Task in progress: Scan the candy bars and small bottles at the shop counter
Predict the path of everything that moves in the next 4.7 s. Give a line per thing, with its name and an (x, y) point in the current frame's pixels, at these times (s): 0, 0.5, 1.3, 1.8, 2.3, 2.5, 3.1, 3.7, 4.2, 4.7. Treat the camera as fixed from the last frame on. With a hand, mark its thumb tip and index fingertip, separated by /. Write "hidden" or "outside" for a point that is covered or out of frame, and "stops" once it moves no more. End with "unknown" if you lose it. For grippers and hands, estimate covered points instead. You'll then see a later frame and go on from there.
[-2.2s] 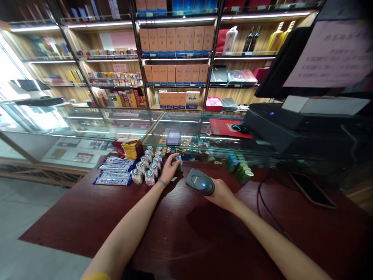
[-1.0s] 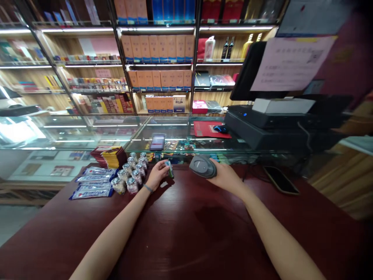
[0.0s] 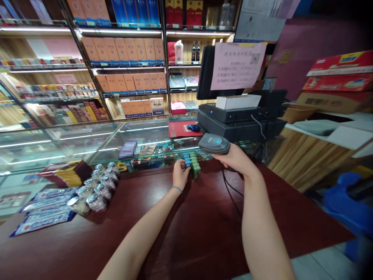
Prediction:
gray handheld barcode scanner: (214, 144) (205, 145) (157, 177) (159, 179) (159, 181) (158, 184) (172, 164) (209, 149) (215, 147) (207, 146)
small blue candy pack: hidden hidden (126, 166) (130, 166) (135, 168) (136, 168) (145, 165) (187, 169) stops
left hand: (189, 168)/(185, 162) (187, 171)/(180, 162) (132, 169)/(125, 162) (133, 170)/(130, 165) (134, 167)/(135, 161) (134, 167)/(135, 160) (144, 165)/(144, 161) (190, 172)/(186, 168) (191, 172)/(186, 168) (186, 175)/(180, 170)
right hand: (212, 155)/(214, 152) (204, 157)/(205, 152) (158, 186)/(157, 174) (159, 188)/(159, 179) (165, 186)/(161, 174) (166, 189)/(162, 180) (176, 172)/(174, 159) (212, 159)/(208, 152) (217, 158)/(216, 154) (206, 157)/(206, 151)

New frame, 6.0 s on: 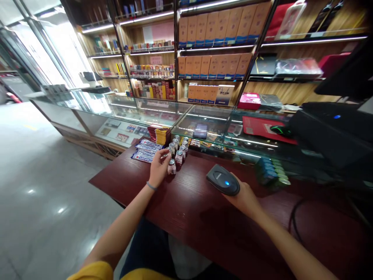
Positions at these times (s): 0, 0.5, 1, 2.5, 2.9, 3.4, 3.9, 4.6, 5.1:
gray handheld barcode scanner: (223, 180) (218, 185) (238, 172) (310, 161) (328, 160) (321, 159) (262, 162) (231, 175) (237, 172)
small pink candy bottle with silver cap: (172, 166) (172, 167) (205, 161) (241, 161) (253, 160) stops
small pink candy bottle with silver cap: (179, 157) (179, 157) (179, 157) (179, 157) (179, 157) (179, 157) (179, 157) (182, 155) (196, 159)
left hand: (170, 158)/(168, 152) (171, 174)/(170, 160) (205, 163)/(203, 149) (246, 165)/(241, 156) (253, 165)/(254, 156) (253, 169)/(252, 153) (207, 162)/(202, 152) (186, 162)/(179, 150) (194, 159)/(190, 151)
right hand: (222, 189)/(221, 173) (219, 194)/(217, 179) (239, 182)/(239, 170) (308, 173)/(313, 163) (324, 172)/(327, 160) (319, 172)/(322, 157) (260, 173)/(262, 159) (233, 182)/(233, 176) (237, 182)/(237, 174)

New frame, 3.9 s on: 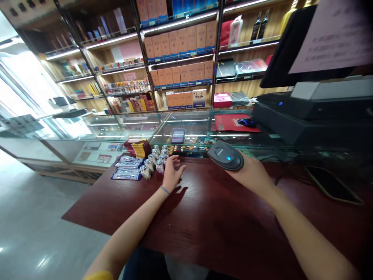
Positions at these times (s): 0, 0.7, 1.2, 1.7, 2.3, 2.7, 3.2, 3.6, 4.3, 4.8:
gray handheld barcode scanner: (226, 156) (205, 173) (209, 170) (203, 183) (209, 172) (236, 154) (268, 143) (275, 141) (255, 147) (219, 163)
small pink candy bottle with silver cap: (160, 166) (162, 165) (174, 165) (174, 167) (174, 168) (185, 166) (226, 160) stops
left hand: (184, 166)/(178, 157) (167, 171)/(158, 160) (171, 166)/(168, 159) (171, 166)/(171, 159) (171, 167)/(171, 157) (187, 168)/(181, 156) (225, 168)/(227, 157) (228, 166)/(230, 155) (217, 168)/(212, 151) (167, 163)/(160, 154)
right hand: (226, 166)/(225, 152) (208, 180)/(208, 174) (211, 179)/(210, 171) (212, 189)/(207, 183) (216, 179)/(212, 168) (239, 165)/(238, 152) (266, 156)/(267, 142) (272, 154)/(273, 139) (252, 158)/(252, 144) (218, 172)/(216, 160)

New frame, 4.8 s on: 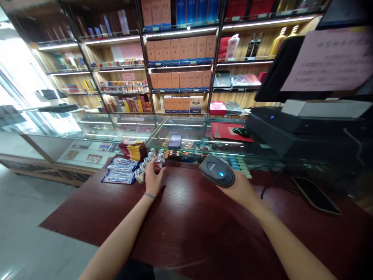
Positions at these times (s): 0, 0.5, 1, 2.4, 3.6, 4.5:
gray handheld barcode scanner: (217, 170) (203, 180) (202, 180) (220, 167) (266, 155) (240, 158)
small pink candy bottle with silver cap: (157, 166) (159, 165) (167, 166) (175, 172) (227, 173) (226, 173)
left hand: (164, 167)/(158, 157) (164, 170)/(158, 158) (164, 165)/(161, 157) (174, 172)/(171, 160) (226, 179)/(226, 168) (181, 169)/(176, 159)
right hand: (216, 179)/(214, 167) (205, 188)/(203, 180) (204, 188)/(203, 175) (223, 177)/(221, 163) (265, 167)/(264, 154) (237, 170)/(237, 156)

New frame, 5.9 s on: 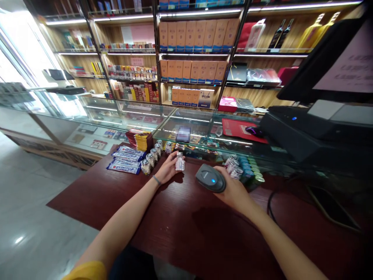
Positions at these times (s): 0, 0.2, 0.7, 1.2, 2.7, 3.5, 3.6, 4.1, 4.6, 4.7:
gray handheld barcode scanner: (210, 178) (207, 184) (214, 177) (240, 163) (287, 154) (219, 171) (217, 173) (214, 174) (204, 186) (203, 187)
small pink candy bottle with silver cap: (180, 162) (181, 163) (180, 163) (184, 162) (239, 184) stops
small pink candy bottle with silver cap: (168, 148) (168, 148) (168, 148) (168, 148) (168, 148) (169, 148) (170, 149) (172, 151) (175, 163) (176, 164)
left hand: (178, 158)/(178, 152) (179, 159)/(180, 153) (178, 161)/(177, 151) (185, 162)/(182, 152) (235, 184)/(233, 170) (174, 155)/(168, 143) (175, 155)/(169, 143) (173, 152)/(171, 146) (173, 158)/(174, 152) (174, 158)/(175, 152)
right hand: (214, 188)/(212, 170) (214, 193)/(210, 181) (217, 186)/(217, 174) (240, 176)/(241, 161) (280, 167)/(279, 162) (217, 180)/(215, 168) (215, 181)/(213, 168) (212, 182)/(211, 170) (210, 195)/(207, 179) (210, 196)/(208, 187)

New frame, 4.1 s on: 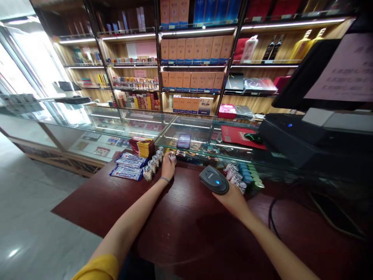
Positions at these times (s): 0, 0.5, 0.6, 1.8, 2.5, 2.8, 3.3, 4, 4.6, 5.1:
gray handheld barcode scanner: (214, 180) (204, 191) (203, 193) (260, 163) (296, 159) (295, 157) (233, 173) (194, 196) (193, 201) (193, 203)
small pink candy bottle with silver cap: (173, 157) (176, 170) (177, 170) (223, 192) (245, 199) (245, 199) (242, 198) (238, 198) stops
small yellowish candy bottle with silver cap: (147, 173) (147, 173) (147, 173) (147, 173) (147, 173) (147, 173) (147, 172) (147, 171) (163, 178) (163, 179)
left hand: (174, 158)/(172, 153) (174, 165)/(175, 158) (175, 164)/(176, 158) (224, 196)/(223, 183) (243, 204)/(247, 194) (244, 205)/(241, 188) (167, 168)/(162, 162) (152, 176)/(143, 165) (160, 174)/(164, 170) (162, 175)/(164, 172)
right hand: (212, 188)/(211, 176) (210, 201)/(207, 185) (210, 202)/(208, 193) (259, 176)/(261, 160) (291, 173)/(293, 159) (288, 171)/(291, 160) (234, 181)/(235, 171) (201, 206)/(195, 195) (199, 211)/(194, 195) (200, 213)/(195, 199)

